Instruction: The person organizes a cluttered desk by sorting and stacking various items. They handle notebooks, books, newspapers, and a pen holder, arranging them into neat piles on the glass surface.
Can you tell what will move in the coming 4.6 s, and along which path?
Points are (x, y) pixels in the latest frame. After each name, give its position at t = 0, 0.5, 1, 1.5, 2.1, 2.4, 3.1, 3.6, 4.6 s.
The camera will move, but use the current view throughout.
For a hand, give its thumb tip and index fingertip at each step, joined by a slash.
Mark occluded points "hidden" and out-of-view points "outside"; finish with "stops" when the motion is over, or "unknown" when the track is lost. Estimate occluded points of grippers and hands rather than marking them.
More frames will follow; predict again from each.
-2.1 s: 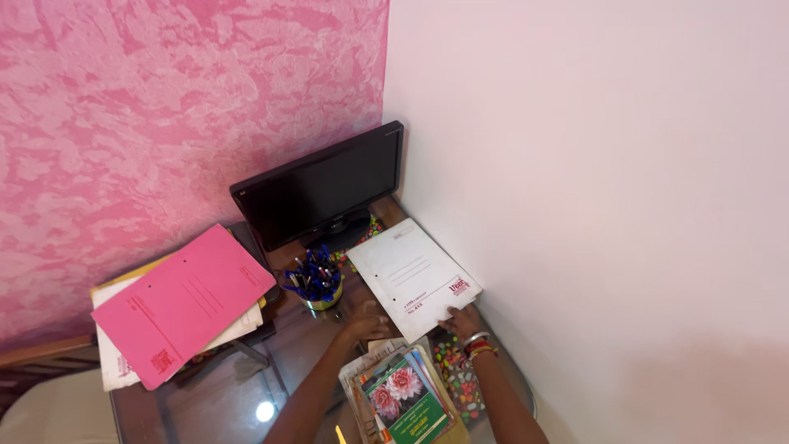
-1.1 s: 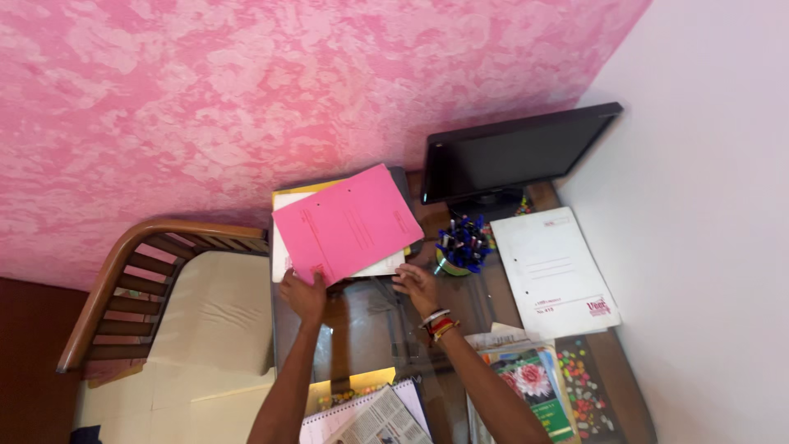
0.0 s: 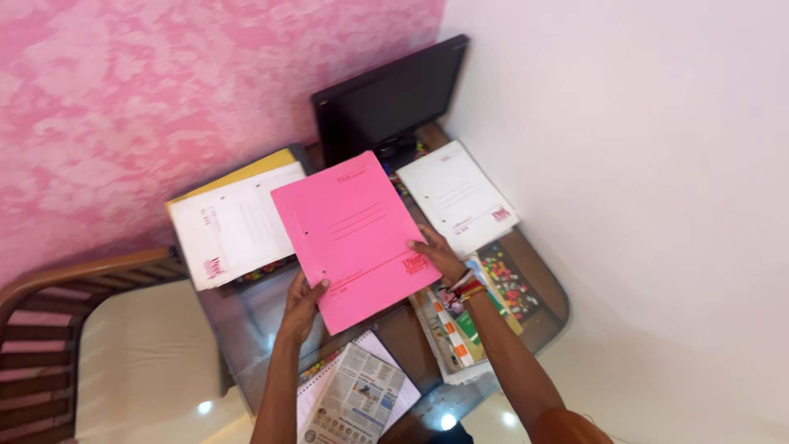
pink file folder: (355, 239) (476, 194) (470, 193) (470, 185) (470, 185) (470, 185) (470, 185) (470, 185) hidden
white file folder: (237, 226) (237, 226) (237, 226) (237, 226) (237, 226) (242, 219) (316, 237) (463, 181) (467, 188)
left hand: (329, 281)/(323, 262) (452, 225)/(444, 214) (462, 232)/(446, 213) (447, 220)/(433, 202) (277, 267)/(256, 271) (270, 269)/(262, 270) (303, 275)/(280, 265) (438, 204)/(417, 189) (437, 222)/(427, 206)
right hand: (410, 245)/(405, 228) (523, 229)/(520, 222) (514, 211)/(513, 205) (497, 196)/(505, 193) (326, 229)/(326, 231) (307, 248)/(310, 248) (384, 238)/(376, 225) (515, 208)/(508, 194) (503, 189)/(502, 210)

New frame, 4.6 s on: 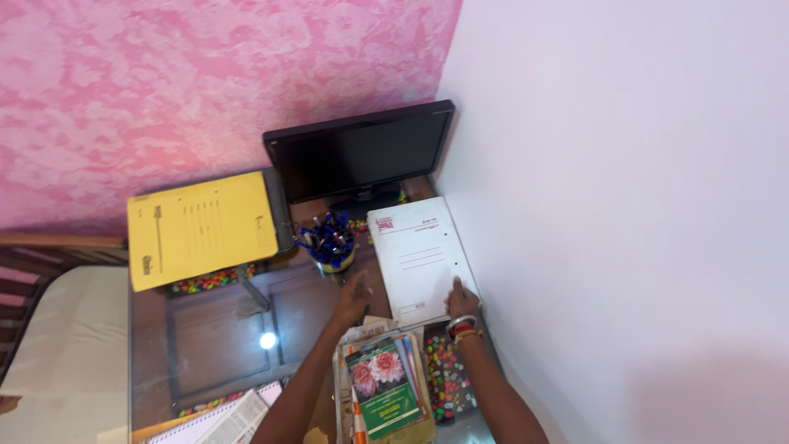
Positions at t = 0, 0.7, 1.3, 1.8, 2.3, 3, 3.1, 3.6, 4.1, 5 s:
yellow file folder: (202, 229) (202, 229) (201, 244) (199, 266) (212, 293) (408, 260) (420, 264) (417, 253) stops
spiral notebook: (197, 429) (197, 429) (197, 429) (197, 429) (197, 429) (197, 429) (197, 429) (197, 429) (197, 429) outside
folded newspaper: (239, 422) (239, 422) (239, 422) (239, 422) (239, 422) (239, 422) (239, 422) (239, 422) (239, 422) outside
left hand: (373, 291)/(370, 269) (186, 298)/(184, 293) (196, 284)/(199, 281) (185, 298)/(178, 288) (171, 341)/(169, 327) (383, 279)/(375, 265) (396, 285)/(386, 266) (401, 294)/(379, 267) (357, 310)/(344, 291) outside/(214, 413)
right hand: (454, 273)/(448, 295) (246, 250)/(265, 241) (234, 299)/(234, 301) (260, 267)/(267, 268) (289, 297)/(287, 283) (462, 288)/(463, 266) (469, 287)/(469, 265) (452, 288)/(466, 266) (421, 312)/(423, 307) (273, 390)/(267, 373)

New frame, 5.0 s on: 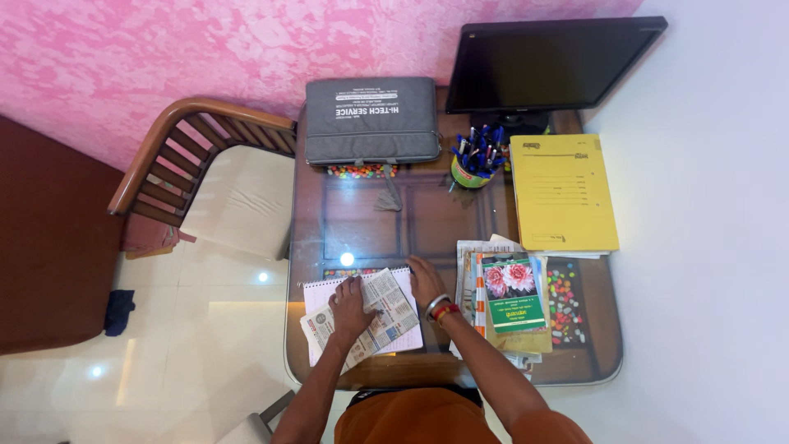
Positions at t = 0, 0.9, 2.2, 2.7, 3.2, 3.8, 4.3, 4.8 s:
spiral notebook: (376, 314) (460, 233) (484, 276) (439, 263) (563, 310) (610, 318) (605, 330) (605, 330)
folded newspaper: (360, 321) (375, 307) (342, 313) stops
green book with pink flowers: (513, 292) (513, 292) (513, 292) (513, 292) (513, 292) (513, 292) (513, 292) (387, 249)
light blue book: hidden hidden hidden hidden (459, 248) (459, 248) (459, 248) (417, 243)
orange-red book: hidden hidden hidden hidden hidden (448, 241) (435, 240) (423, 239)
tan notebook with orange-striped spine: (520, 339) (520, 339) (520, 339) (520, 339) (520, 339) (520, 339) (520, 339) (442, 265)
left hand: (377, 312)/(363, 277) (384, 272)/(375, 253) (449, 281)/(427, 270) (414, 273)/(386, 256) (511, 306)/(499, 287) (544, 329)/(540, 297) (535, 306)/(533, 276) (426, 294)/(438, 280)
right hand: (411, 275)/(407, 259) (501, 239)/(504, 231) (499, 289)/(497, 275) (460, 267)/(475, 272) (567, 314)/(575, 314) (610, 338)/(625, 318) (582, 315)/(587, 304) (449, 286)/(456, 274)

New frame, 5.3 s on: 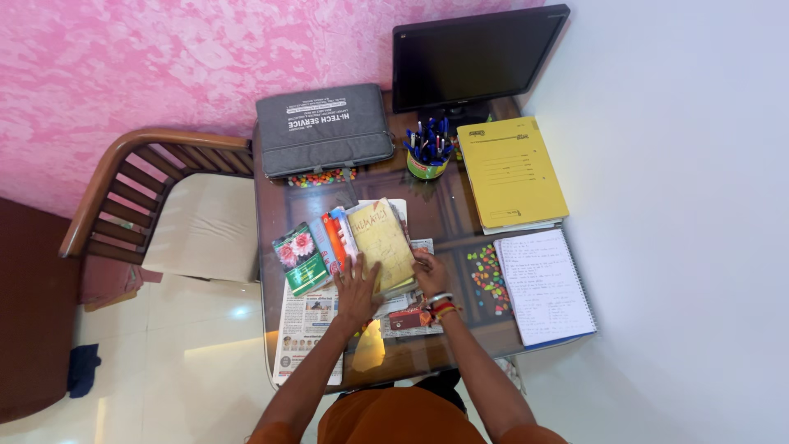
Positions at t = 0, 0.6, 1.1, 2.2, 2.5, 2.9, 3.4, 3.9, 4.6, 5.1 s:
tan notebook with orange-striped spine: (381, 244) (375, 223) (384, 218) stops
notebook with blue and gold bird cover: hidden (404, 281) (492, 252) (545, 281) (533, 238) stops
light blue hummingbird notebook: hidden hidden (473, 272) (473, 272) (473, 272) (453, 271) (518, 302) (583, 289) (571, 291) (571, 291)
left hand: (384, 301)/(377, 260) (377, 267)/(367, 241) (455, 274)/(446, 276) (495, 300)/(495, 281) (426, 305)/(425, 288) (416, 300)/(418, 297) (486, 315)/(481, 300) (536, 306)/(521, 283) (471, 291)/(462, 268) (388, 322)/(380, 289)
right hand: (410, 260)/(413, 252) (423, 255)/(421, 261) (550, 257)/(546, 262) (589, 303)/(592, 300) (481, 284)/(483, 278) (444, 278)/(443, 274) (527, 309)/(531, 301) (584, 323)/(586, 318) (553, 294)/(554, 300) (429, 299)/(439, 294)

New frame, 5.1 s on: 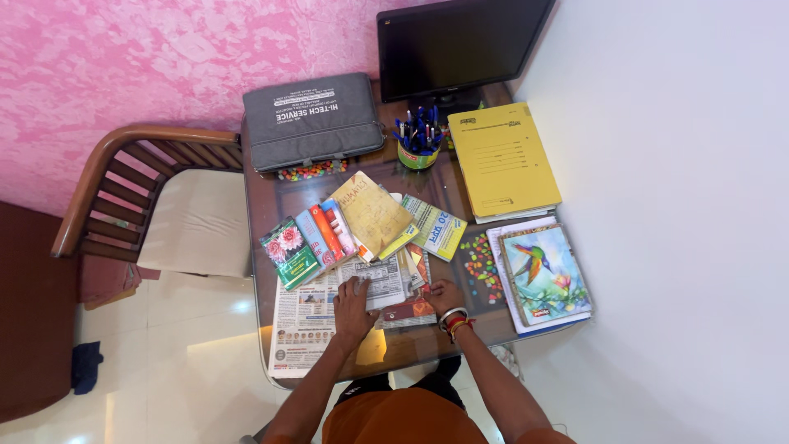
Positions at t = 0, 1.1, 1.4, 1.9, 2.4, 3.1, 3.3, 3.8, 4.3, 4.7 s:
tan notebook with orange-striped spine: (372, 213) (372, 213) (372, 209) (413, 215) (549, 271) (598, 274) (609, 270) (622, 265) stops
red and orange book: (409, 305) (416, 290) (425, 291) (455, 288) (458, 290) (458, 290) (458, 290) (456, 285) (478, 278) (542, 275)
folded newspaper: (375, 280) (380, 275) (393, 265) stops
left hand: (377, 314)/(368, 282) (380, 298)/(371, 277) (379, 239)/(378, 243) (424, 243)/(420, 236) (496, 264)/(499, 252) (519, 256)/(515, 239) (502, 264)/(501, 243) (452, 297)/(449, 282) (468, 292)/(458, 267) (517, 289)/(514, 259)
right hand: (418, 291)/(428, 286) (434, 284)/(439, 278) (442, 284)/(446, 277) (491, 277)/(490, 276) (570, 271)/(569, 262) (560, 308)/(563, 298) (557, 299)/(560, 292) (473, 292)/(486, 274) (499, 287)/(502, 274) (559, 291)/(563, 281)

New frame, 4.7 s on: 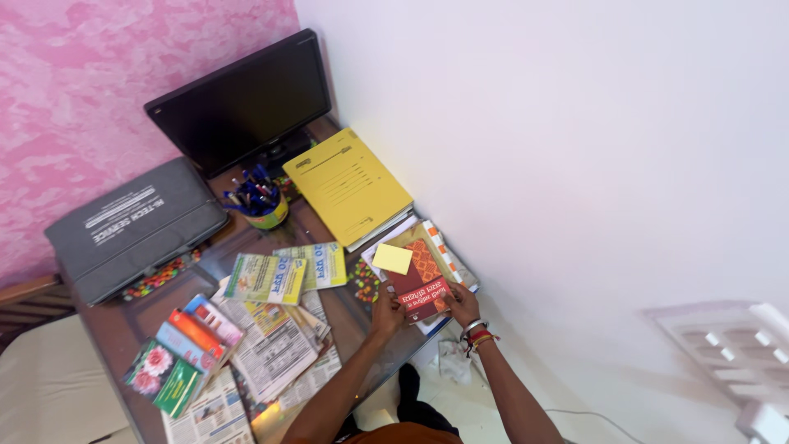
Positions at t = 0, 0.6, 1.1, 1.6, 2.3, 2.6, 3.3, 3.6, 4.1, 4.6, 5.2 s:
red and orange book: (418, 282) (435, 265) (414, 257) stops
yellow sticky note pad: (392, 259) (392, 259) (401, 255) (388, 261) (325, 333) stops
green and yellow '20' booklet: (266, 279) (266, 279) (266, 279) (266, 279) (255, 276) (249, 271) (255, 248) (263, 253) stops
green and yellow '20' booklet: (318, 265) (318, 265) (318, 265) (318, 265) (321, 266) (320, 273) (373, 280) (425, 272) (430, 268) (427, 270) (429, 263)
left hand: (406, 303)/(392, 277) (426, 312)/(400, 287) (421, 319)/(398, 293) (337, 349)/(323, 332) (272, 291)/(259, 304) (276, 290)/(274, 297) (280, 269)/(255, 263) (357, 279)/(354, 265) (403, 279)/(383, 256) (415, 287)/(397, 271) (437, 301)/(413, 284)
right hand: (439, 289)/(441, 277) (454, 282)/(463, 271) (409, 268)/(412, 239) (382, 278)/(387, 247) (329, 278)/(357, 258) (318, 274)/(326, 274) (392, 285)/(392, 277) (439, 287)/(441, 279) (448, 284)/(469, 278) (453, 286)/(469, 274) (449, 291)/(471, 265)

